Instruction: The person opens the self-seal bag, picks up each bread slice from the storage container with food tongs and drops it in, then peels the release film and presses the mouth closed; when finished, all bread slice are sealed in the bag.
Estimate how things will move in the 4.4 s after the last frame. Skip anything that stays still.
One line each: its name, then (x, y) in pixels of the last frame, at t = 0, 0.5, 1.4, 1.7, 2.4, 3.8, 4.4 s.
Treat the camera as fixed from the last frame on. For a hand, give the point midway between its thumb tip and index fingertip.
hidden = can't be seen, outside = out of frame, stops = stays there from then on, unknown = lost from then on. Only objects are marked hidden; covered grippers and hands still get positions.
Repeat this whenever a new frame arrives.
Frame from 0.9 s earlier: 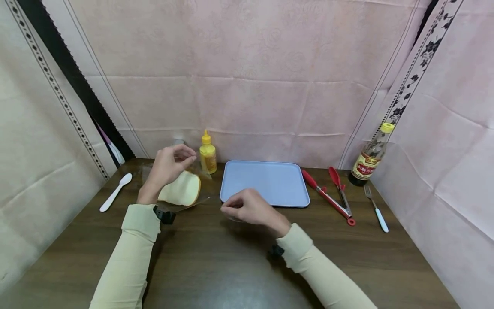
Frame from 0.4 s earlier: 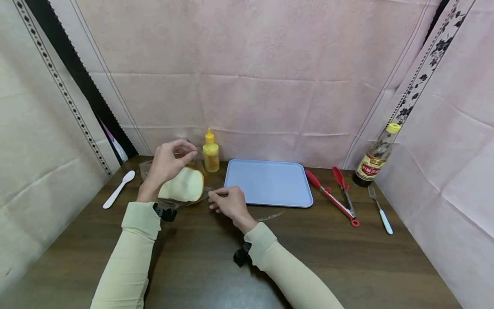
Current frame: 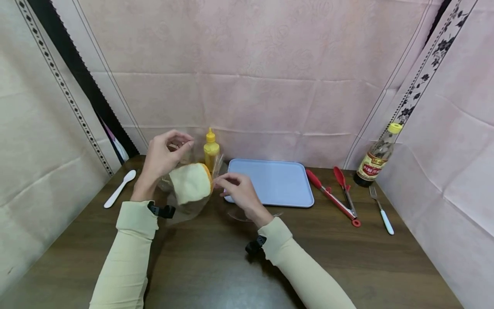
clear self-seal bag with bread slices: (190, 181) (236, 174) (269, 184) (271, 186) (282, 191) (283, 197) (233, 174)
left hand: (191, 141) (203, 132) (240, 147) (243, 152) (243, 153) (245, 166) (195, 139)
right hand: (213, 180) (272, 153) (309, 160) (313, 163) (329, 162) (327, 162) (268, 145)

